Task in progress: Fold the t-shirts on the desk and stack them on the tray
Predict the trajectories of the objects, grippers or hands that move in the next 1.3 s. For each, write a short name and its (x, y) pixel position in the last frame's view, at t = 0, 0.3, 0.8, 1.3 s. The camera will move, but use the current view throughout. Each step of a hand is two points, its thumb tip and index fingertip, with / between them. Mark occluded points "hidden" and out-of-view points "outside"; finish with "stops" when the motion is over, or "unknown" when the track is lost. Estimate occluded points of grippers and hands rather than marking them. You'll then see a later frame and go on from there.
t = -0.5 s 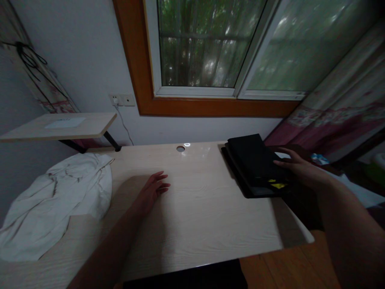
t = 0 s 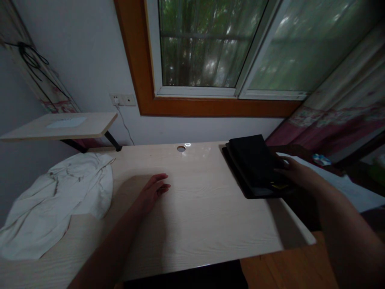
right hand: (273, 167)/(274, 156) (260, 155)/(258, 146) (239, 149)/(240, 143) (245, 162)/(242, 154)

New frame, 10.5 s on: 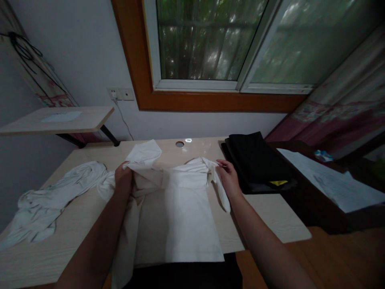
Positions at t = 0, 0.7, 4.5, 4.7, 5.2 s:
white t-shirt: (168, 205) (169, 205) (181, 202) (182, 193) (180, 180)
right hand: (219, 167)/(218, 163) (195, 183)/(191, 177) (190, 171)/(190, 173) (196, 165)/(195, 166) (199, 166)/(199, 165)

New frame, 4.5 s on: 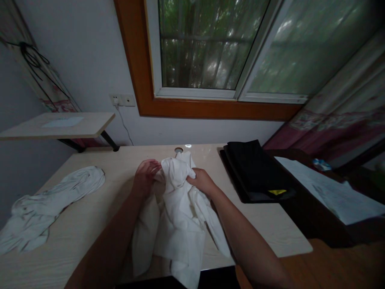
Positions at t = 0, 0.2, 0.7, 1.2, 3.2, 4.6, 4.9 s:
white t-shirt: (179, 210) (179, 201) (178, 188) (172, 190) (173, 200) (166, 200) (169, 186)
left hand: (154, 165)/(159, 165) (160, 181)/(166, 180) (178, 197)/(173, 197) (147, 176)/(151, 166) (150, 170)/(148, 164) (120, 174)/(119, 168) (132, 164)/(132, 155)
right hand: (188, 178)/(188, 180) (194, 172)/(194, 173) (197, 173)/(197, 172) unknown

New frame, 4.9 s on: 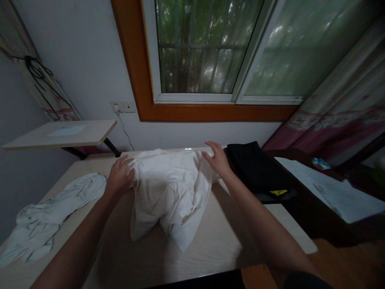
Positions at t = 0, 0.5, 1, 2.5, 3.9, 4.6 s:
white t-shirt: (171, 190) (168, 186) (169, 176) (169, 191) (173, 217) (170, 223)
left hand: (134, 169)/(134, 161) (150, 205)/(153, 191) (147, 192)/(149, 181) (143, 205)/(149, 198) (143, 201)/(146, 198) (144, 205)/(146, 205)
right hand: (203, 153)/(203, 146) (202, 201)/(193, 192) (203, 179)/(196, 174) (217, 175)/(213, 171) (205, 192)/(199, 190) (200, 201)/(200, 205)

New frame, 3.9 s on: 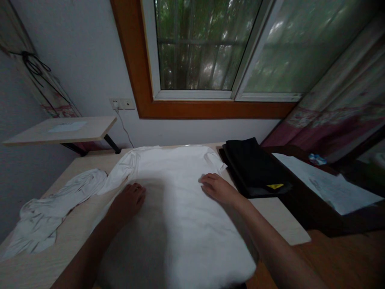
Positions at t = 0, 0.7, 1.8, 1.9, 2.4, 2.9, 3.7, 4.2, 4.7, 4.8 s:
white t-shirt: (173, 210) (171, 215) stops
left hand: (144, 195)/(147, 193) (145, 198)/(147, 198) (144, 181)/(145, 173) (144, 181)/(145, 174) (139, 178)/(142, 172) (139, 178)/(142, 172) (139, 178)/(142, 172) (137, 176)/(140, 170) stops
right hand: (204, 187)/(199, 184) (200, 195)/(199, 199) (185, 182)/(182, 175) (188, 180)/(185, 174) (215, 172)/(215, 173) (210, 182)/(211, 182) (220, 184)/(218, 168) (221, 182)/(217, 174) (245, 166)/(238, 156) (240, 165)/(234, 157)

